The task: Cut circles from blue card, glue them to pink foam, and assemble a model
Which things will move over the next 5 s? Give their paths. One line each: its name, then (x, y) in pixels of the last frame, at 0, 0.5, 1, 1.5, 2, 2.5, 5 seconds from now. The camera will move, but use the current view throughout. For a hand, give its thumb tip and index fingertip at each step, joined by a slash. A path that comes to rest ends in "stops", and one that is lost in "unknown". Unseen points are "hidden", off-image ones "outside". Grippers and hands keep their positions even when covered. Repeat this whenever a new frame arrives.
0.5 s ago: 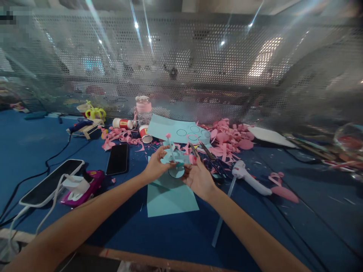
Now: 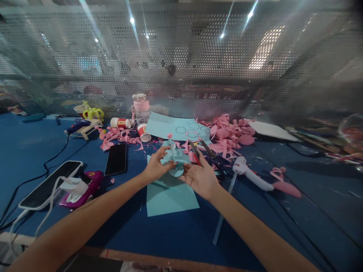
bunch of light blue card scraps: (175, 158) (176, 158) (176, 157) (176, 157) (176, 157) (172, 155) (202, 129)
left hand: (178, 164)/(172, 149) (178, 165)/(174, 151) (178, 165)/(174, 152) (178, 165)/(174, 153) (178, 165)/(175, 155) (172, 157)/(165, 147) unknown
right hand: (197, 154)/(179, 157) (198, 154)/(180, 158) (199, 154)/(181, 159) (200, 154)/(179, 158) (200, 153)/(181, 157) (197, 153)/(182, 158) (170, 195)/(168, 170)

